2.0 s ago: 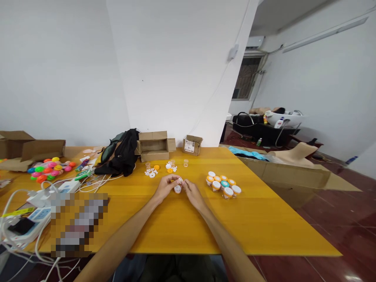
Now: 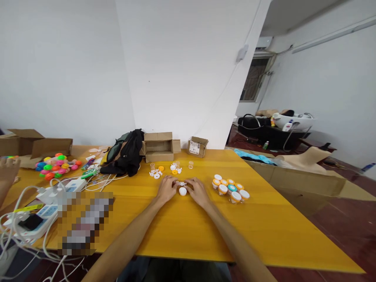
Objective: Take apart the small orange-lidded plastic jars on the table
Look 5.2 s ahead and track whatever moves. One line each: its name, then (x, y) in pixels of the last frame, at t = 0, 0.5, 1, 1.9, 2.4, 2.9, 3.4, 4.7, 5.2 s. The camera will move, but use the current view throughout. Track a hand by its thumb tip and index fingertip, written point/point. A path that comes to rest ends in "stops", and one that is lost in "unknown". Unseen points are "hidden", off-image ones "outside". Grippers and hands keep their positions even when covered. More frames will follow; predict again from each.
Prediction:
small white plastic disc: (182, 184) (182, 185) (186, 179) (191, 172) (192, 172) hidden hidden (194, 170) (194, 170)
left hand: (176, 184)/(180, 184) (176, 185)/(181, 184) (188, 198)/(185, 192) (185, 198)/(188, 192) (186, 198)/(188, 192) (187, 197)/(187, 193) (186, 197)/(187, 192) (188, 193)/(187, 188) (183, 190)/(185, 185)
right hand: (184, 186)/(181, 184) (183, 187)/(176, 184) (188, 184)/(183, 186) (193, 174)/(189, 172) (189, 171)/(190, 167) (191, 168)/(188, 159) (188, 170)/(189, 166) (185, 191)/(186, 188) (189, 187)/(187, 185)

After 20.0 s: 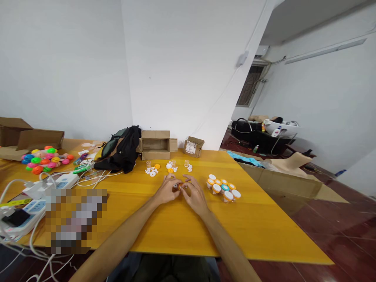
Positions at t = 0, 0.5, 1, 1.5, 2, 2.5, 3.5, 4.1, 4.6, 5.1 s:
left hand: (179, 191)/(183, 189) (177, 186)/(181, 180) (181, 188)/(184, 184) (181, 190)/(184, 188) (181, 190)/(184, 187) (179, 190)/(183, 191) (178, 192)/(183, 193) (178, 187)/(182, 183) stops

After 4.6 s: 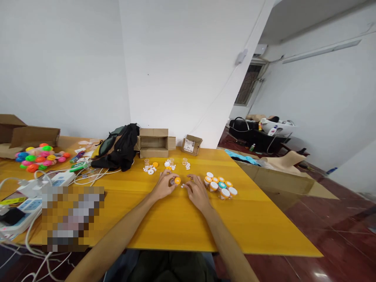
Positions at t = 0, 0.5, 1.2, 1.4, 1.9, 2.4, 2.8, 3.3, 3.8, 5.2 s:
orange jar lid: (177, 181) (179, 182) (182, 182) (180, 178) (180, 189) (180, 189) hidden hidden hidden hidden
left hand: (175, 184)/(180, 179) (178, 186)/(181, 182) (184, 186)/(184, 181) (180, 180)/(181, 177) (180, 194)/(183, 187) (179, 192)/(183, 185) (185, 195)/(189, 184) (188, 185)/(193, 183) (188, 177)/(193, 176) (189, 167)/(191, 158)
right hand: (186, 184)/(184, 189) (182, 181)/(181, 182) (185, 180)/(183, 181) (184, 182)/(184, 181) (186, 183)/(186, 185) (186, 185)/(183, 185) (191, 177)/(188, 179) (196, 172)/(192, 175) (196, 171)/(192, 173) (192, 176)/(189, 179)

